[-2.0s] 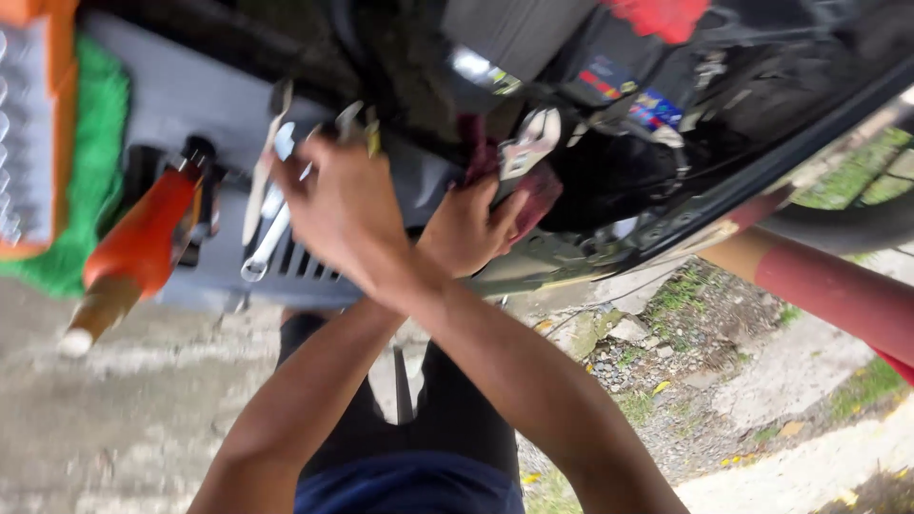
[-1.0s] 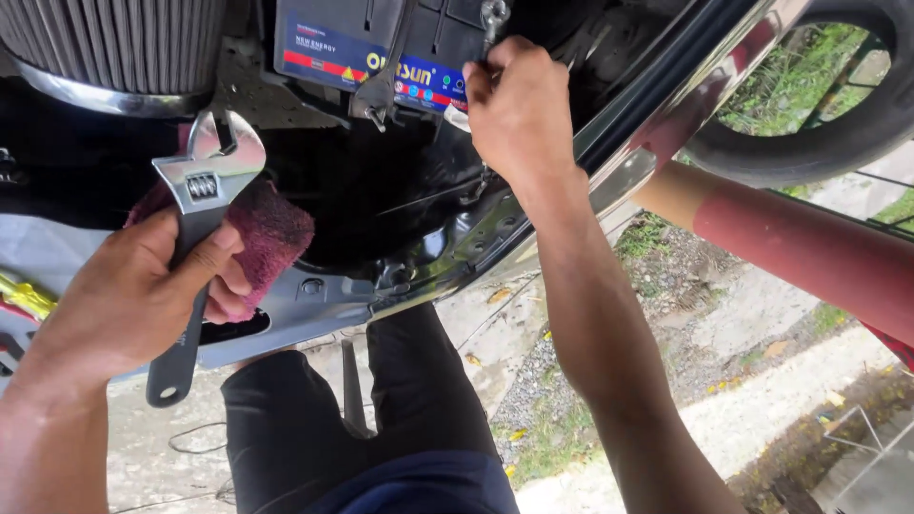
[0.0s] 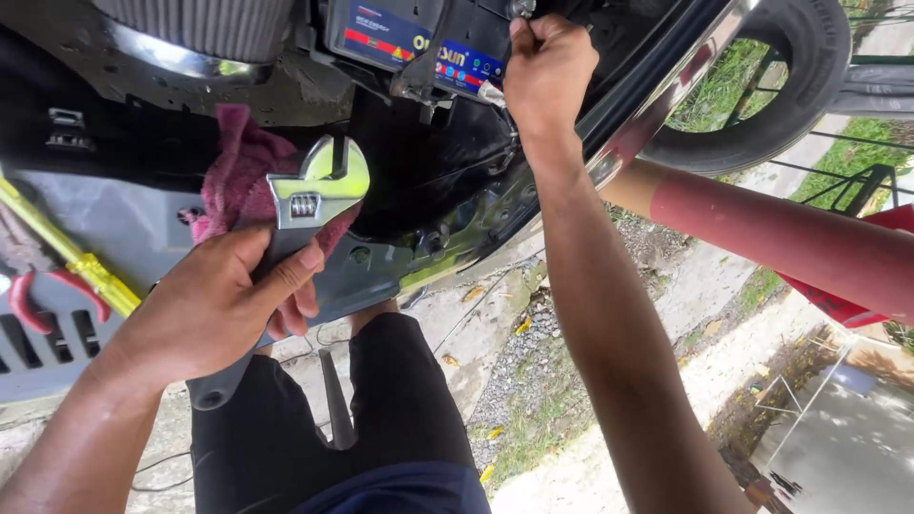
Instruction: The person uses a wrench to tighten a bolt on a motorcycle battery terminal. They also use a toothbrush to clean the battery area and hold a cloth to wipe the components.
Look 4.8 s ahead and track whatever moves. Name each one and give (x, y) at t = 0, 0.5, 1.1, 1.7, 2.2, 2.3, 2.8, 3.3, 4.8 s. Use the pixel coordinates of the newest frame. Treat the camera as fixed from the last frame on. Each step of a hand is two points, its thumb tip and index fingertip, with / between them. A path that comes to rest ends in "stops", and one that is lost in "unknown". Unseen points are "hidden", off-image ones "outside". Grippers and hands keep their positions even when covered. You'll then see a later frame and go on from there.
adjustable wrench with black handle: (283, 264) (318, 286) (633, 135) (737, 12) outside outside outside outside (628, 34)
left hand: (319, 256)/(310, 304) (356, 272)/(349, 308) (656, 155)/(644, 140) (521, 44)/(504, 39) (522, 36)/(494, 43) (524, 41)/(498, 46) (501, 67)/(514, 59) (508, 56)/(522, 57) (529, 39)/(538, 44)
right hand: (520, 22)/(527, 65) (519, 26)/(535, 72) (655, 126)/(627, 109) (690, 26)/(706, 53) outside outside outside outside (570, 9)/(611, 55)

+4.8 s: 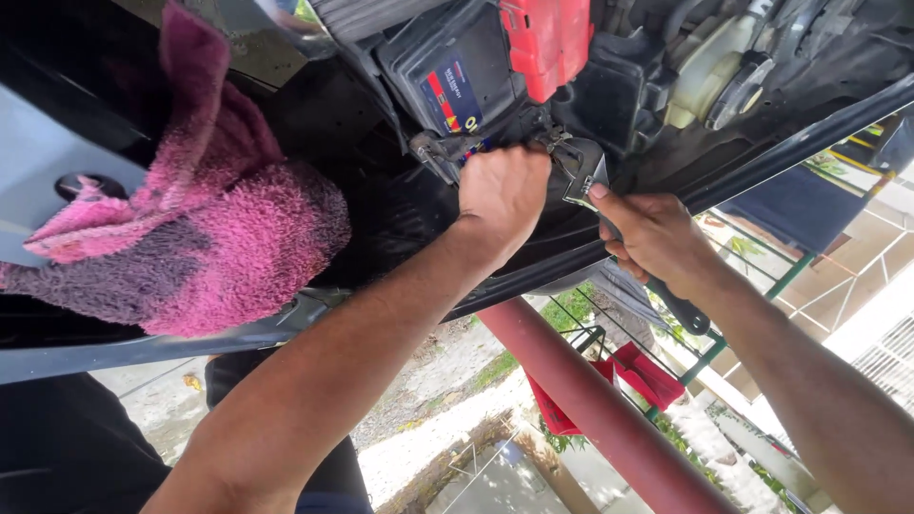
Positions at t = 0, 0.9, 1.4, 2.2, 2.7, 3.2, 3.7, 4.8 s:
adjustable wrench with black handle: (626, 236) (633, 229) (647, 232) (632, 226) (602, 249) (641, 212) (635, 219) (658, 203)
left hand: (525, 165)/(527, 173) (522, 168)/(525, 155) (521, 165)/(528, 171) (527, 161)/(531, 165) (524, 167)/(526, 178) (519, 170)/(529, 185) stops
right hand: (596, 188)/(601, 238) (608, 187)/(612, 233) (598, 176)/(605, 223) (585, 162)/(583, 199) (577, 200)/(588, 169) (596, 172)/(577, 144) (598, 180)/(570, 157) (593, 168)/(568, 136)

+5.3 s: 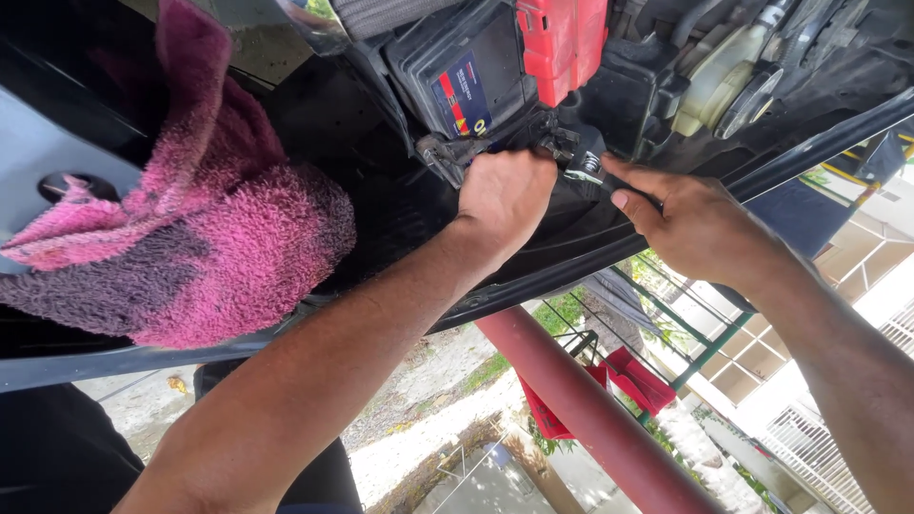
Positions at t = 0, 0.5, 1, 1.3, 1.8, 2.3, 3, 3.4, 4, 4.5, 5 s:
adjustable wrench with black handle: (657, 217) (650, 241) (651, 239) (642, 238) (660, 228) (659, 232) (661, 195) (674, 156) (647, 223) (663, 223) (684, 173)
right hand: (620, 200)/(603, 160) (627, 218)/(615, 175) (621, 210)/(593, 169) (602, 209)/(575, 164) (617, 200)/(591, 166) (622, 211)/(597, 181) (625, 183)/(591, 160) (642, 163)/(606, 157) (610, 201)/(585, 165) (632, 204)/(598, 165) (652, 171)/(607, 159)

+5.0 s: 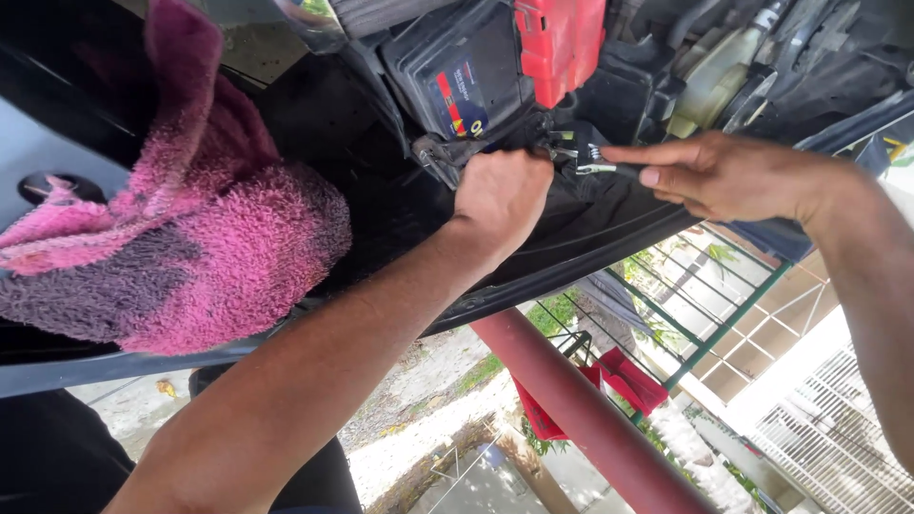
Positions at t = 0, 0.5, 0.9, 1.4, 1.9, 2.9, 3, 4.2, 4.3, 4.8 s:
adjustable wrench with black handle: (678, 178) (649, 228) (650, 239) (625, 254) (648, 244) (638, 245) (638, 246) (626, 271) (624, 265) (632, 245)
right hand: (647, 176)/(602, 163) (628, 216)/(600, 174) (631, 228)/(603, 182) (594, 232)/(584, 179) (617, 217)/(590, 169) (611, 223)/(592, 160) (613, 225)/(592, 181) (607, 264)/(603, 205) (605, 254)/(595, 207) (599, 222)/(584, 179)

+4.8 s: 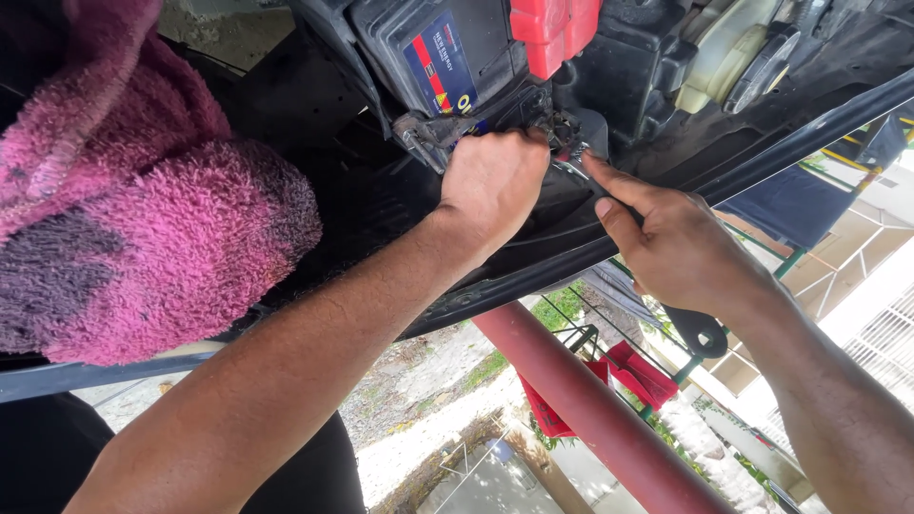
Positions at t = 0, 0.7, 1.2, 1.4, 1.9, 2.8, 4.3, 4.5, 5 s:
adjustable wrench with black handle: (640, 231) (629, 223) (638, 206) (654, 185) (694, 152) (656, 219) (693, 193) (664, 206) (673, 199)
right hand: (604, 207)/(586, 161) (590, 197)/(571, 151) (598, 192)/(575, 136) (625, 175)/(595, 132) (656, 148)/(613, 131) (619, 205)/(599, 154) (663, 184)/(631, 139) (638, 200)/(613, 154) (633, 191)/(597, 145)

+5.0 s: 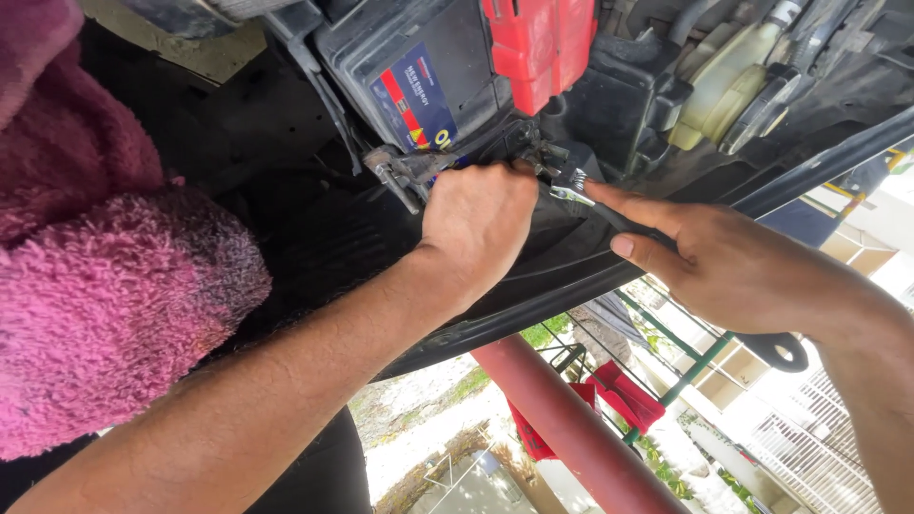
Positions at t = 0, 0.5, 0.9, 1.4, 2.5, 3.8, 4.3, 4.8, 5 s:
adjustable wrench with black handle: (664, 250) (670, 214) (692, 220) (625, 217) (685, 216) (639, 239) (685, 217) (690, 220) (694, 207)
left hand: (503, 193)/(511, 203) (504, 197)/(517, 204) (500, 194)/(510, 203) (494, 196)/(501, 185) (489, 193)/(504, 200) (502, 197)/(516, 206) (508, 197)/(521, 199) (497, 200)/(512, 208) (498, 197)/(512, 202)
right hand: (621, 240)/(584, 185) (643, 214)/(596, 173) (670, 220)/(658, 155) (569, 214)/(602, 249) (645, 214)/(660, 173) (613, 238)/(580, 176) (628, 202)/(583, 162) (634, 207)/(585, 166) (645, 196)/(593, 160)

